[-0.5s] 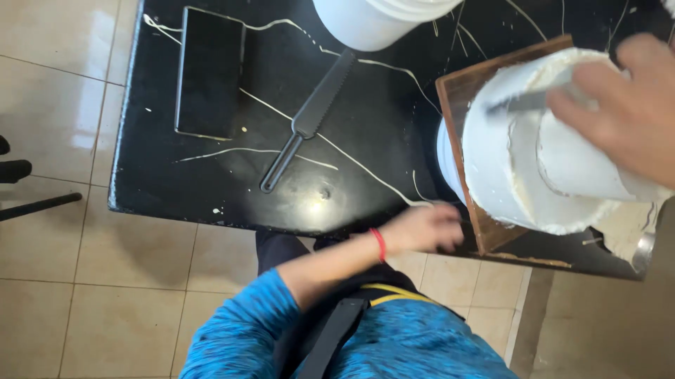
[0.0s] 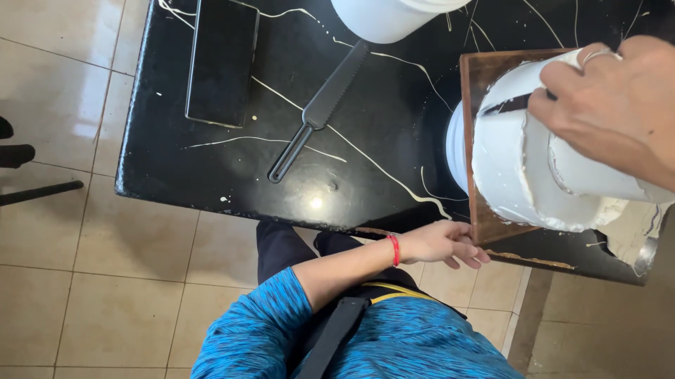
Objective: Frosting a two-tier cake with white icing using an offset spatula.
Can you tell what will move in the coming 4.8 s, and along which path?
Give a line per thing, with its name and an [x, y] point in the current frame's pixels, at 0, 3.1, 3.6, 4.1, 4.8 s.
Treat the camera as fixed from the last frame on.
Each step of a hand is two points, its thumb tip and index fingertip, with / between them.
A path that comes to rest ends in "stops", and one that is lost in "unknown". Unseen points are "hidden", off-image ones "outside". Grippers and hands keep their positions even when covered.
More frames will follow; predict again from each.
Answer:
offset spatula with black handle: [522, 102] [533, 218] [464, 163] [557, 47] [530, 26]
two-tier white cake on wooden board: [548, 147] [631, 138] stops
white plastic icing bucket: [388, 13] [388, 13] outside outside outside
left hand: [473, 250]/[481, 251] [388, 117]/[398, 123] outside [437, 37]/[401, 21] [426, 40]/[402, 24]
right hand: [571, 88]/[561, 87] [513, 235]/[530, 239] [487, 205]/[490, 176] [537, 19]/[519, 37] [545, 37]/[532, 73]

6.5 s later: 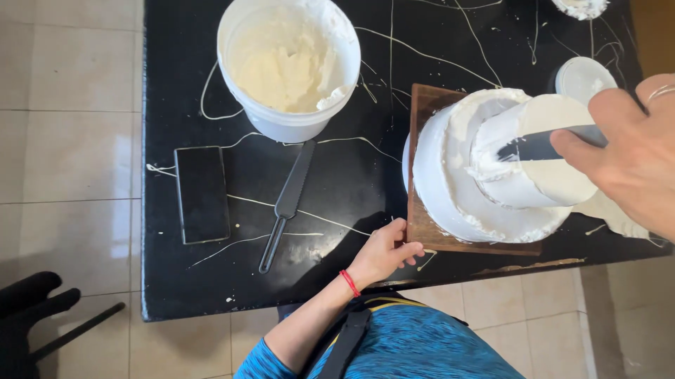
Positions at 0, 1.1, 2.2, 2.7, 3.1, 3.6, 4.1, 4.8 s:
offset spatula with black handle: [548, 144] [518, 164] [510, 148] [518, 152] [519, 115] [515, 123] [513, 156] [521, 165]
left hand: [417, 247]/[415, 240] [414, 240]/[414, 233] [406, 226]/[409, 219] [403, 223]/[406, 218] [401, 219]/[406, 214] [398, 215]/[403, 210] [393, 204]/[398, 198] [388, 191]/[396, 186]
right hand: [593, 143]/[558, 126] [563, 151]/[535, 142] [557, 132]/[544, 132] [570, 140]/[534, 134] [558, 99]/[549, 100] [560, 107]/[541, 106] [565, 136]/[543, 134] [579, 146]/[542, 141]

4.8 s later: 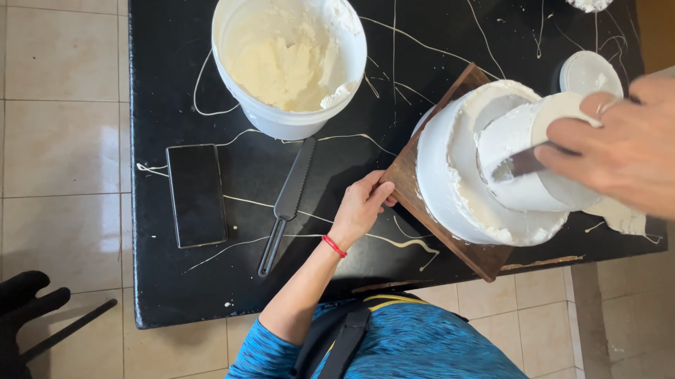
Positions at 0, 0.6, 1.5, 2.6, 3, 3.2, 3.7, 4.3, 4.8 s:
offset spatula with black handle: [527, 161] [399, 11] outside [572, 180] [577, 193] [554, 173] [528, 171] [520, 146] [517, 147]
two-tier white cake on wooden board: [496, 165] [518, 166] [518, 166] [518, 166] [492, 155] [493, 152] [498, 153] stops
white plastic icing bucket: [289, 63] [289, 63] [347, 64] [318, 68] stops
left hand: [389, 185]/[397, 179] [324, 151]/[299, 126] [356, 122]/[331, 131] [492, 299]/[484, 297] [394, 184]/[379, 163] [393, 184]/[392, 169] [393, 181]/[394, 167] stops
right hand: [589, 143]/[551, 137] outside [388, 35]/[400, 47] [592, 217]/[575, 184] [643, 199]/[597, 177] [615, 185]/[587, 161] [588, 165]/[582, 157] [575, 134]/[578, 137] [575, 137]/[559, 127]

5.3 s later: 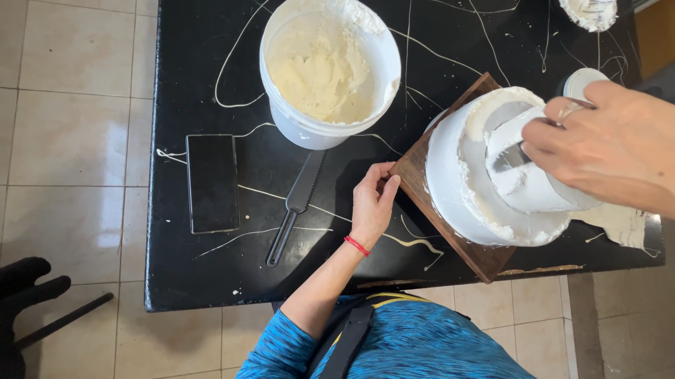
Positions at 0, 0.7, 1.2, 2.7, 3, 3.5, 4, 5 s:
offset spatula with black handle: [517, 156] [540, 159] [529, 165] [518, 150] [539, 91] [522, 170] [541, 96] [508, 142]
left hand: [396, 180]/[397, 167] [395, 177]/[395, 163] [394, 176]/[396, 164] [391, 156]/[393, 143] [391, 159]/[393, 146] [389, 147]/[390, 133] [440, 253]/[432, 257] [428, 245]/[432, 249]
right hand: [566, 144]/[560, 139] [593, 162]/[562, 150] [588, 149]/[568, 145] [571, 137]/[547, 126] [587, 79]/[580, 81] [581, 155]/[563, 151] [595, 74]/[598, 83] [562, 126]/[556, 131]

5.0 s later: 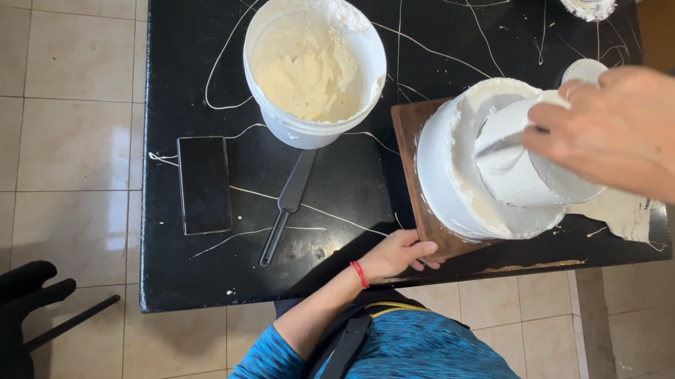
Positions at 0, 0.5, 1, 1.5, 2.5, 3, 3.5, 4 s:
offset spatula with black handle: [509, 142] [538, 95] [521, 118] [531, 104] [624, 293] [591, 301] [583, 292] [592, 312]
two-tier white cake on wooden board: [496, 162] [500, 165] [497, 165] [498, 166] [540, 182] [643, 208] stops
white plastic icing bucket: [314, 69] [314, 69] [314, 69] [314, 69] [314, 69] [314, 69] [314, 69] [323, 51]
left hand: [432, 246]/[437, 251] [426, 241]/[431, 247] [420, 236]/[427, 240] [409, 227]/[417, 227] [387, 224]/[388, 220] [399, 196]/[406, 212] [325, 154]/[281, 128] [289, 81]/[282, 79]
right hand: [564, 124]/[558, 129] [590, 84]/[592, 86] [568, 106]/[564, 114] [575, 92]/[575, 96] [625, 313]/[602, 301] [581, 310]/[580, 301] [574, 304]/[571, 293] [572, 329]/[567, 314]

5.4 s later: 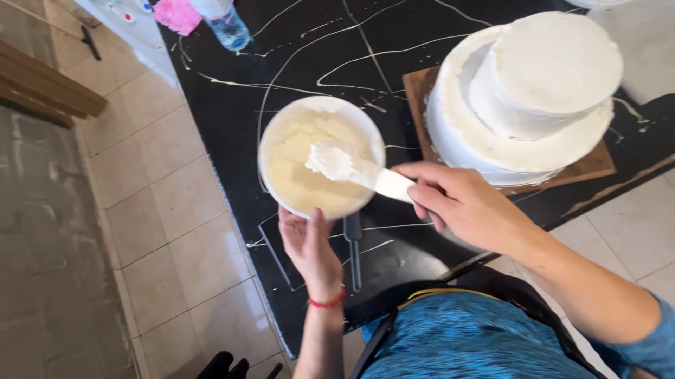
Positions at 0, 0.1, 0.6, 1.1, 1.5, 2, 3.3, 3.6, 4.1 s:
offset spatula with black handle: [385, 183] [413, 186] [606, 102] [491, 140] [472, 134] [468, 123] [452, 111] [454, 124] [460, 86]
two-tier white cake on wooden board: [519, 107] [519, 107] [519, 107] [449, 136] [438, 137] [447, 133] stops
white plastic icing bucket: [322, 158] [306, 150] [245, 159] stops
left hand: [316, 206]/[307, 218] [297, 197]/[294, 206] [246, 206]/[262, 193] [392, 215]/[390, 202] [377, 202]/[370, 184] stops
right hand: [419, 191]/[396, 175] [452, 194]/[424, 184] [662, 112]/[631, 111] [578, 142]/[517, 134] [513, 139]/[460, 125] [497, 108]/[465, 103] [480, 80]/[459, 88] [475, 91]/[458, 100] [480, 62]/[466, 71]

